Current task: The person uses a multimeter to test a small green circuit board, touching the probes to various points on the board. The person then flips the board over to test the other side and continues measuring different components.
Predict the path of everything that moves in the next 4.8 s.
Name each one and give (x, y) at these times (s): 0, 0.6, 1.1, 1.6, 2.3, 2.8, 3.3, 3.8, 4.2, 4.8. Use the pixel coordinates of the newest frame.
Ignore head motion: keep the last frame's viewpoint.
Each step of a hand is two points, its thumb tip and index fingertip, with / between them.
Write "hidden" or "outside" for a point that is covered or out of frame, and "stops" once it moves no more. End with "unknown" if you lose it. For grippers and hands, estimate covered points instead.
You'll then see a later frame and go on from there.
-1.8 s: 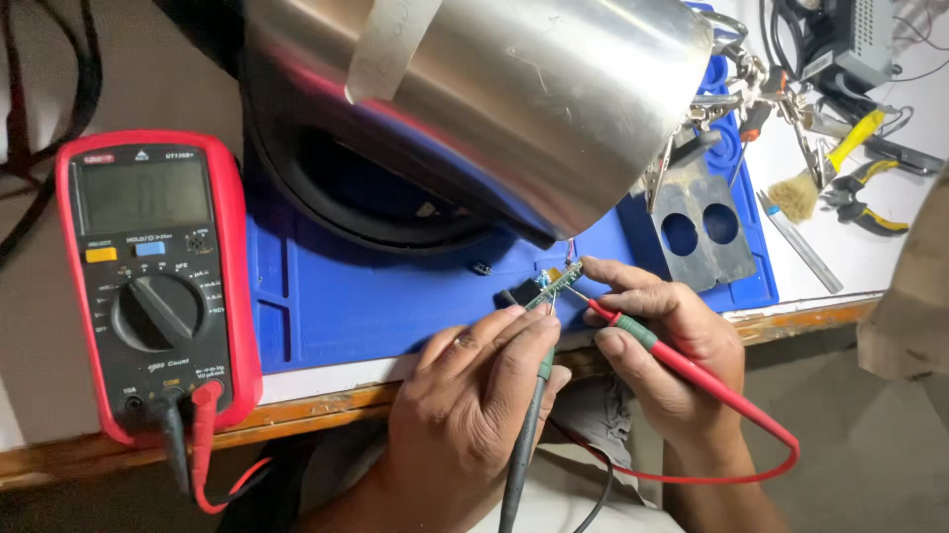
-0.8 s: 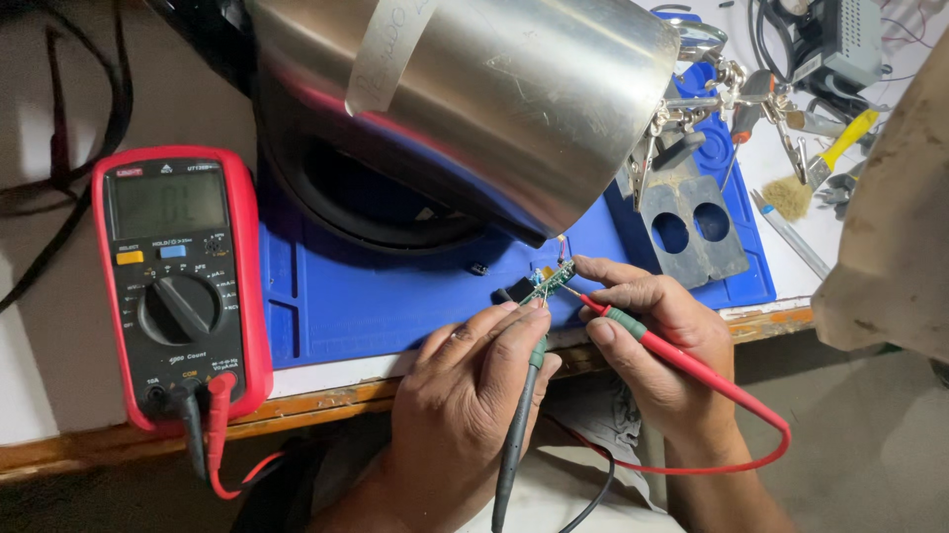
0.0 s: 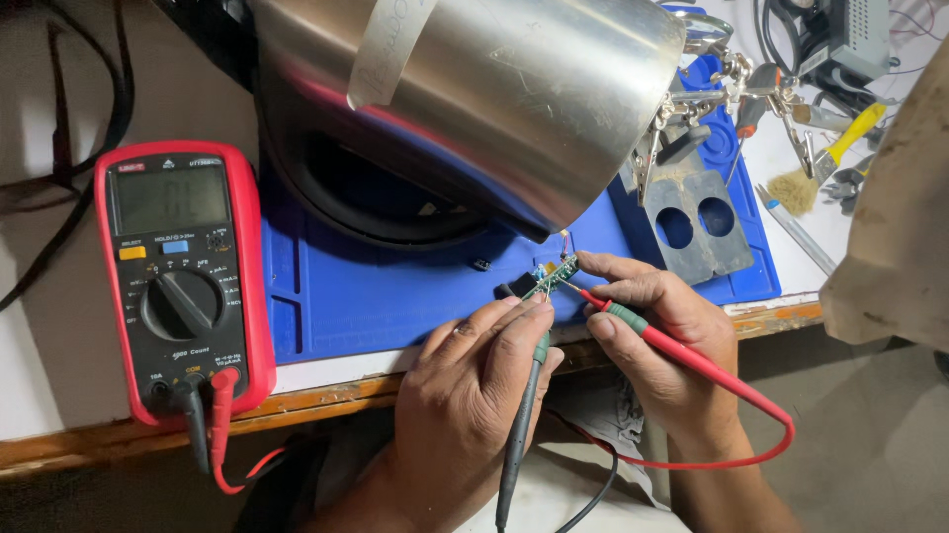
small green circuit board: (546, 280) (551, 281) (555, 278) stops
red multimeter probe: (669, 345) (669, 339) (668, 330) (672, 350) (677, 354) (671, 353) (655, 326) (655, 319) (668, 322) (669, 322)
black multimeter probe: (525, 404) (536, 415) (538, 413) (514, 406) (524, 405) (526, 403) (537, 423) (546, 407) (544, 417) (546, 420)
left hand: (555, 357)/(550, 316) (567, 358)/(553, 321) (569, 357)/(555, 322) (554, 365)/(551, 317) (560, 353)/(561, 322) (560, 350)/(564, 320) (571, 361)/(558, 330) (570, 360)/(559, 337) stops
right hand: (596, 327)/(597, 306) (608, 317)/(611, 307) (615, 314)/(617, 305) (603, 334)/(603, 317) (599, 330)/(602, 316) (595, 328)/(599, 317) (602, 311)/(600, 297) (612, 311)/(605, 300) (617, 306)/(605, 291) (619, 308)/(608, 285)

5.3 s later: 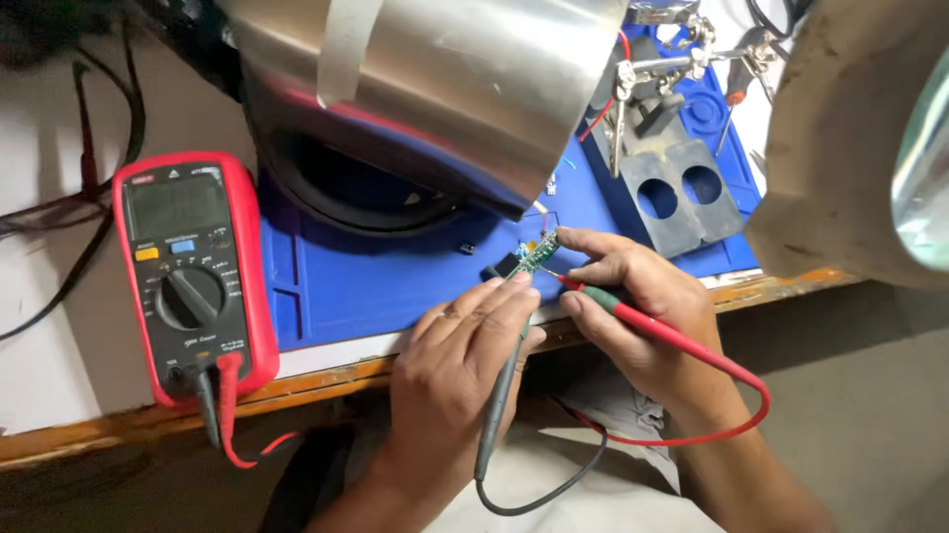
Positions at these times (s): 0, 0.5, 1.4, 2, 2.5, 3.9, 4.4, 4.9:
red multimeter probe: (642, 321) (645, 320) (643, 313) (638, 295) (692, 292) (701, 295) (676, 323) (665, 329)
black multimeter probe: (501, 389) (501, 385) (511, 388) (527, 377) (494, 361) (486, 440) (473, 502) (445, 519)
left hand: (540, 336)/(537, 302) (536, 325)/(539, 298) (545, 326)/(537, 298) (553, 325)/(541, 296) (534, 322)/(532, 285) (523, 394)/(526, 357) (505, 462)/(513, 446) (479, 495)/(485, 475)
right hand: (571, 306)/(574, 296) (572, 305)/(576, 291) (573, 304)/(570, 288) (583, 285)/(582, 277) (621, 285)/(606, 272) (646, 279)/(619, 250) (628, 286)/(619, 254) (614, 286)/(610, 262)

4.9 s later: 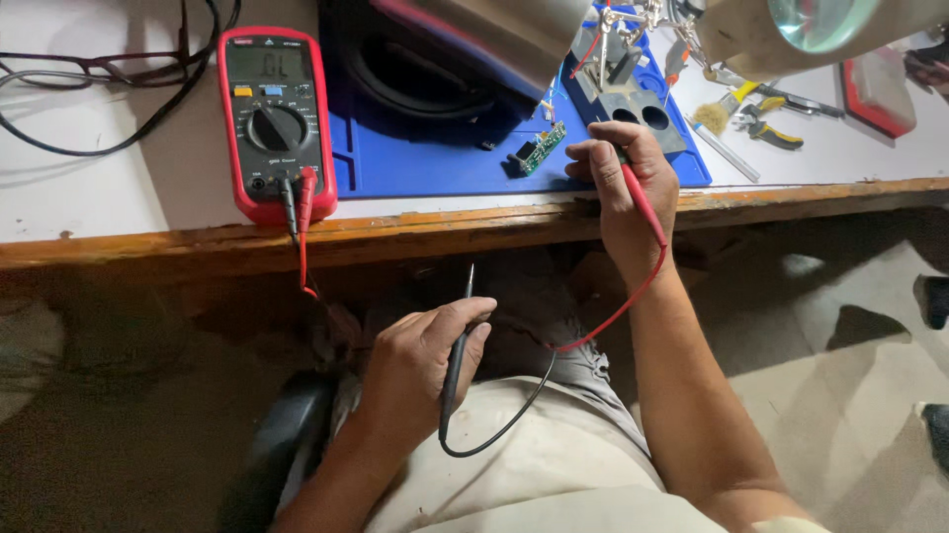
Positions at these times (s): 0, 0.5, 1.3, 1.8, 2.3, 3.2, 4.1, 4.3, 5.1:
red multimeter probe: (636, 191) (634, 194) (645, 188) (652, 162) (627, 175) (619, 179) (621, 183) (621, 183) (609, 193)
black multimeter probe: (455, 360) (420, 369) (491, 228) (507, 180) (516, 184) (538, 179) (526, 179) (526, 183) (553, 183)
left hand: (486, 338)/(492, 316) (459, 353)/(460, 327) (524, 221)/(528, 199) (526, 167)/(526, 142) (530, 180)/(527, 143) (540, 162)/(559, 158) (520, 160)/(544, 141) (535, 161)/(538, 143) (559, 161)/(571, 159)
right hand: (599, 153)/(594, 143) (599, 151)/(596, 143) (597, 169)/(594, 152) (604, 150)/(595, 128) (579, 164)/(579, 137) (573, 162)/(573, 132) (578, 161)/(571, 131) (577, 162)/(570, 132) (570, 170)/(567, 137)

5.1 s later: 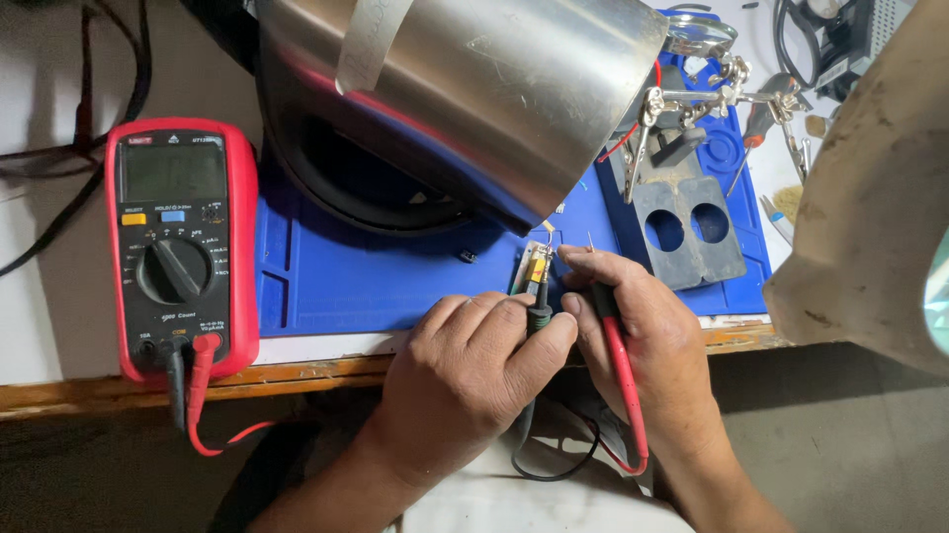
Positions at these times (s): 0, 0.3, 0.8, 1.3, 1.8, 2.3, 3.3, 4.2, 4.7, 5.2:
red multimeter probe: (617, 354) (624, 354) (631, 359) (642, 365) (640, 375) (605, 390) (664, 355) (683, 349) (683, 340) (681, 341)
black multimeter probe: (531, 363) (532, 360) (534, 354) (531, 355) (499, 347) (485, 381) (522, 350) (509, 347) stops
left hand: (546, 327)/(561, 331) (551, 325)/(566, 329) (545, 324)/(568, 322) (536, 322)/(560, 321) (524, 319)/(527, 294) (519, 330)/(512, 263) (551, 307)/(546, 251) (541, 312)/(530, 254) (538, 309)/(532, 265) (538, 310)/(528, 266)
right hand: (573, 306)/(573, 264) (576, 305)/(574, 265) (584, 312)/(577, 280) (589, 315)/(579, 284) (586, 325)/(588, 293) (559, 339)/(555, 321) (601, 325)/(597, 273) (622, 324)/(589, 267) (607, 313)/(591, 275) (602, 327)/(590, 293)

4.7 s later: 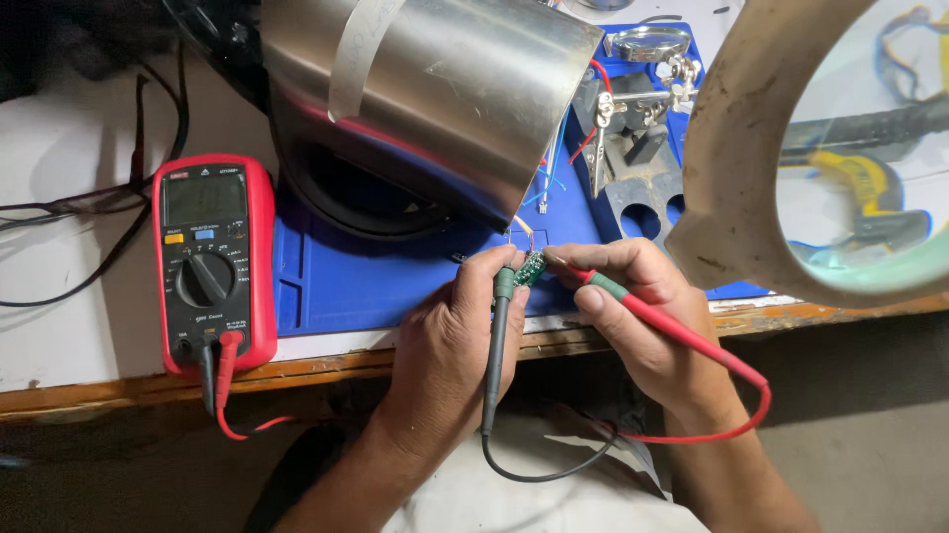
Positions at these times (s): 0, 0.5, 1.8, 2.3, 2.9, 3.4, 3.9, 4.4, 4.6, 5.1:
red multimeter probe: (657, 320) (655, 320) (651, 322) (651, 322) (650, 321) (648, 296) (662, 317) (661, 316) (661, 315) (648, 306)
black multimeter probe: (497, 338) (498, 337) (488, 345) (472, 357) (470, 358) (495, 350) (477, 362) (479, 358) (478, 358) (486, 355)
left hand: (522, 300)/(512, 260) (523, 302)/(509, 261) (525, 310)/(514, 264) (518, 335)/(510, 288) (519, 330)/(513, 290) (536, 325)/(522, 290) (528, 325)/(520, 287) stops
right hand: (583, 299)/(570, 267) (579, 312)/(569, 283) (575, 314)/(566, 285) (573, 313)/(564, 282) (572, 314)/(566, 287) (602, 299)/(597, 279) (586, 310)/(579, 282) (584, 311)/(572, 273) (584, 310)/(578, 282) (583, 303)/(570, 273)

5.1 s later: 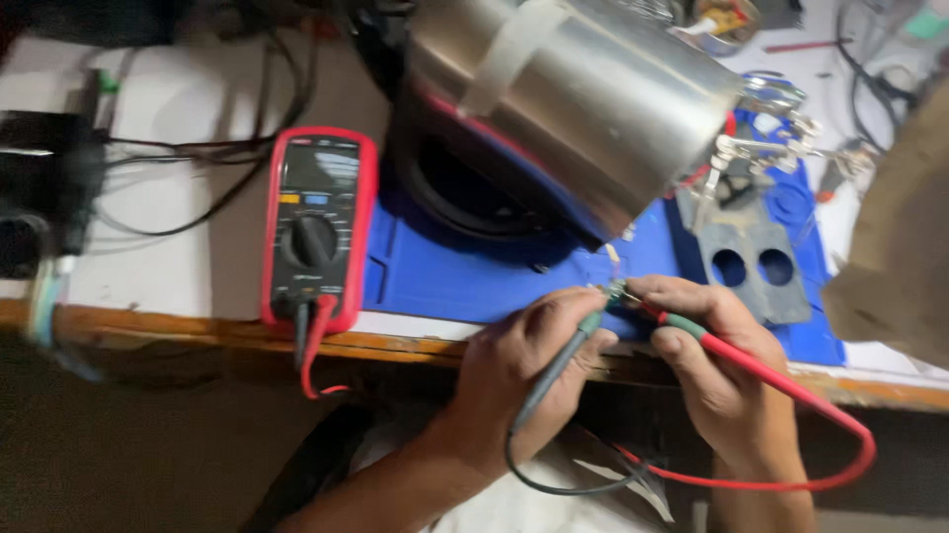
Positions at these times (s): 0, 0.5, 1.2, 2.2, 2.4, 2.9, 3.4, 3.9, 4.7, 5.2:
small green circuit board: (614, 293) (624, 295) (632, 295) (627, 291) (627, 292) (627, 292) (626, 291) (630, 293) (628, 289) (637, 289)
red multimeter probe: (730, 352) (732, 341) (749, 353) (762, 364) (759, 365) (756, 363) (752, 360) (734, 338) (736, 336) (745, 344)
black multimeter probe: (559, 366) (578, 360) (578, 364) (567, 372) (569, 373) (567, 375) (566, 374) (590, 371) (592, 372) (586, 381)
left hand: (605, 342)/(600, 304) (623, 344)/(613, 311) (625, 343)/(619, 308) (614, 346)/(615, 310) (615, 346)/(618, 310) (611, 344)/(617, 309) (611, 343)/(615, 309) (632, 349)/(623, 315) (633, 348)/(622, 309) (638, 348)/(629, 312)
right hand: (661, 336)/(650, 305) (682, 331)/(675, 311) (684, 336)/(672, 311) (691, 345)/(670, 309) (688, 342)/(665, 305) (683, 343)/(665, 305) (675, 341)/(660, 304) (687, 333)/(677, 303) stops

